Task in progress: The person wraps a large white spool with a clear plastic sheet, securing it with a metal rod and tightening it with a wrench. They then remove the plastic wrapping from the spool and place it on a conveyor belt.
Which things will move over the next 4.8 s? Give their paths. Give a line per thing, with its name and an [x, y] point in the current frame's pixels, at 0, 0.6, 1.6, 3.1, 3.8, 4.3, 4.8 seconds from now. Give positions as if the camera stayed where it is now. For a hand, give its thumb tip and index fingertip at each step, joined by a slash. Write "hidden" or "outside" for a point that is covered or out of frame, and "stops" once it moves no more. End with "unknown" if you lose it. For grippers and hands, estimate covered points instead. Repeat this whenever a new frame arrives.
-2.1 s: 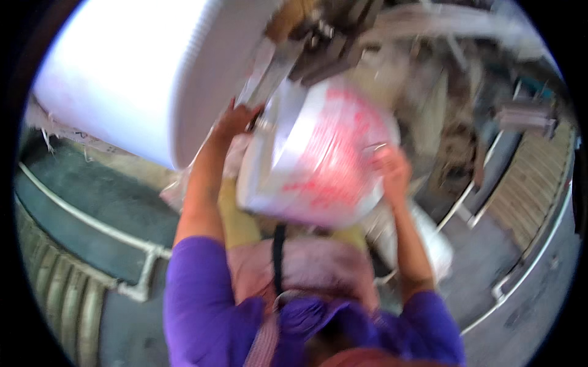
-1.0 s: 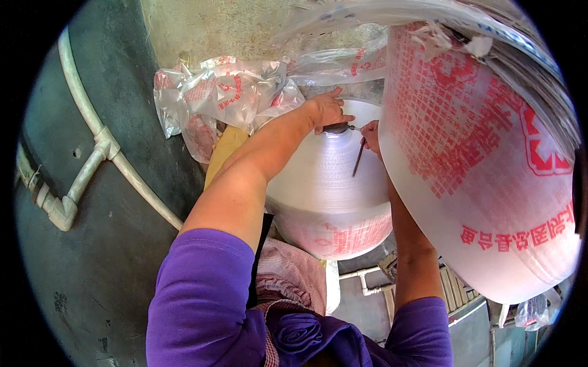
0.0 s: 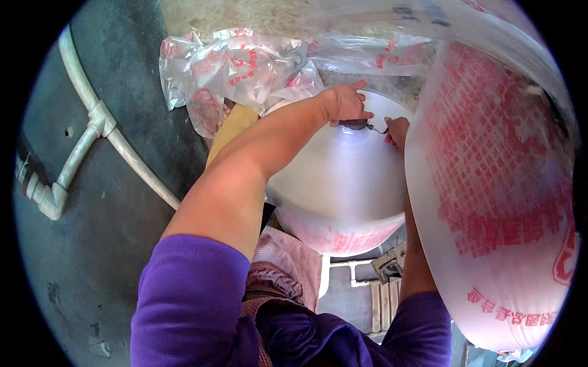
large white roll of red-printed plastic film: [340, 176] [340, 176] [340, 176] [340, 176] [340, 176] [343, 219] [351, 192]
L-shaped metal hex wrench: [385, 132] [393, 136] [373, 159] [376, 114] hidden hidden hidden
left hand: [331, 121]/[370, 117] [330, 119]/[369, 115] [331, 119]/[370, 116] [330, 116]/[366, 114] [387, 128]/[400, 119] [365, 112]/[368, 103] [364, 103]/[356, 96]
right hand: [389, 118]/[393, 126] [386, 121]/[389, 122] [378, 130]/[374, 135] [367, 120]/[366, 121] [384, 176]/[401, 160] [367, 224]/[389, 217] [364, 221]/[384, 213]

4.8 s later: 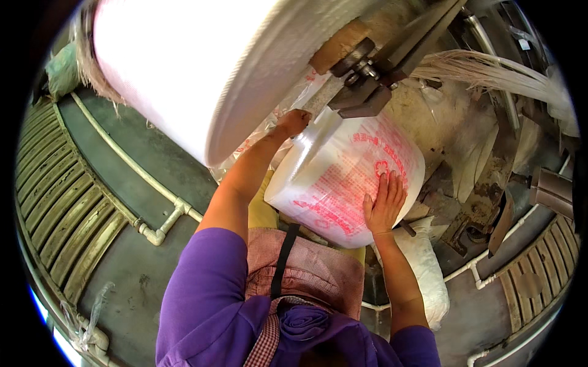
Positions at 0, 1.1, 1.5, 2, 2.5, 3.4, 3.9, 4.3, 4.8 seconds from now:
large white roll of red-printed plastic film: [347, 179] [352, 174] [353, 170] [354, 168] [350, 171] [384, 164] [388, 159] [393, 164] [400, 162]
L-shaped metal hex wrench: hidden [284, 121] [292, 128] [297, 123] [300, 117] [318, 117] [332, 118] [343, 130] [386, 121]
left hand: [309, 116]/[308, 117] [298, 129]/[295, 123] [288, 136]/[290, 127] [291, 131]/[291, 124] [298, 123]/[301, 127] [355, 132]/[349, 120] [332, 128]/[332, 126] [347, 138]/[350, 131] [380, 127]/[388, 118]
right hand: [367, 194]/[385, 175] [363, 194]/[380, 173] [364, 195]/[380, 174] [362, 195]/[381, 177] [358, 197]/[380, 181] [405, 188]/[421, 182] [420, 179]/[434, 171] [418, 173]/[432, 164] [425, 180]/[442, 166]

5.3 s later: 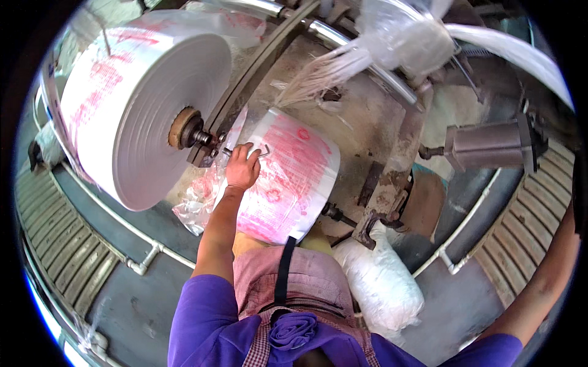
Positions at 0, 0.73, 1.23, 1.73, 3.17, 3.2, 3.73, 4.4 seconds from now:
large white roll of red-printed plastic film: [283, 176] [275, 179] [275, 180] [279, 182] [268, 189] [268, 189] [270, 187] [283, 178]
L-shaped metal hex wrench: [260, 154] [264, 157] [263, 161] [259, 168] [245, 192] [245, 192] [249, 192] [290, 148]
left hand: [258, 160]/[259, 151] [260, 163]/[262, 153] [258, 165]/[260, 156] [255, 170]/[257, 161] [242, 193]/[246, 184] [242, 193]/[246, 184] [244, 191]/[249, 182] [281, 152]/[284, 146]

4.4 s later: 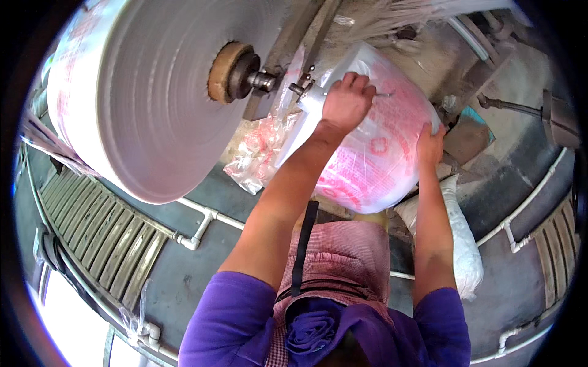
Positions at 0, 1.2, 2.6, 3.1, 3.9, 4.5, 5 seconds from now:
large white roll of red-printed plastic film: [367, 130] [371, 119] [384, 115] [380, 119] [386, 116] [381, 118] [386, 119]
left hand: [367, 98]/[370, 91] [288, 120]/[294, 114] [330, 78]/[312, 76] [343, 76]/[327, 77] [337, 75]/[317, 72] [337, 71]/[311, 67] [344, 71]/[324, 68]
right hand: [429, 124]/[442, 127] [429, 119]/[444, 112] unknown

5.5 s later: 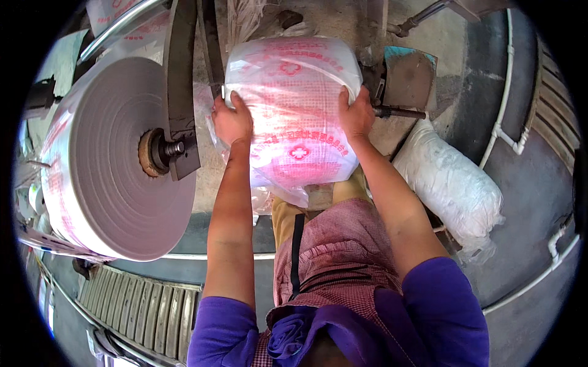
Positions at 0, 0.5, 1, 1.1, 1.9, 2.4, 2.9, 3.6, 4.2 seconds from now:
large white roll of red-printed plastic film: [292, 112] [295, 114] [299, 117] [301, 118] [294, 138] [300, 156] [300, 193] [302, 221] [307, 231]
L-shaped metal hex wrench: hidden hidden hidden hidden [277, 190] [261, 239] [255, 265] [247, 263] [255, 258]
left hand: [235, 95]/[220, 99] [235, 105]/[217, 106] [255, 163]/[236, 155] [257, 170]/[237, 161] [281, 188]/[272, 186] [268, 238]/[266, 235] [265, 261]/[264, 262] [262, 267]/[255, 256] [267, 265]/[267, 254]
right hand: [343, 91]/[360, 89] [348, 101]/[366, 95] [358, 116]/[376, 108] [360, 115]/[379, 107] [351, 88]/[366, 62] [327, 179]/[315, 156] [324, 138]/[310, 93] [356, 154]/[349, 106] [357, 193]/[344, 178]

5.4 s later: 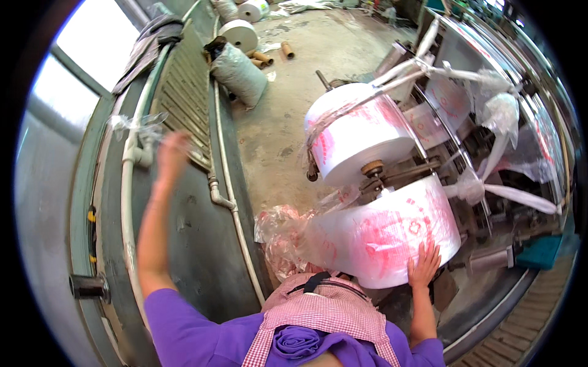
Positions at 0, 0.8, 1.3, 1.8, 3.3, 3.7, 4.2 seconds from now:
large white roll of red-printed plastic film: [390, 232] [403, 230] [403, 229] [409, 230] [401, 230] stops
left hand: [183, 152]/[184, 142] [351, 224]/[342, 201] [360, 205]/[349, 182] [358, 209]/[356, 205] [341, 233]/[338, 230] [356, 231]/[352, 228] [357, 221]/[354, 218]
right hand: [411, 259]/[423, 243] [410, 255]/[424, 240] [420, 261]/[431, 247] [425, 258]/[435, 245] [425, 242]/[436, 230] [422, 249]/[436, 237] [408, 243]/[424, 229]

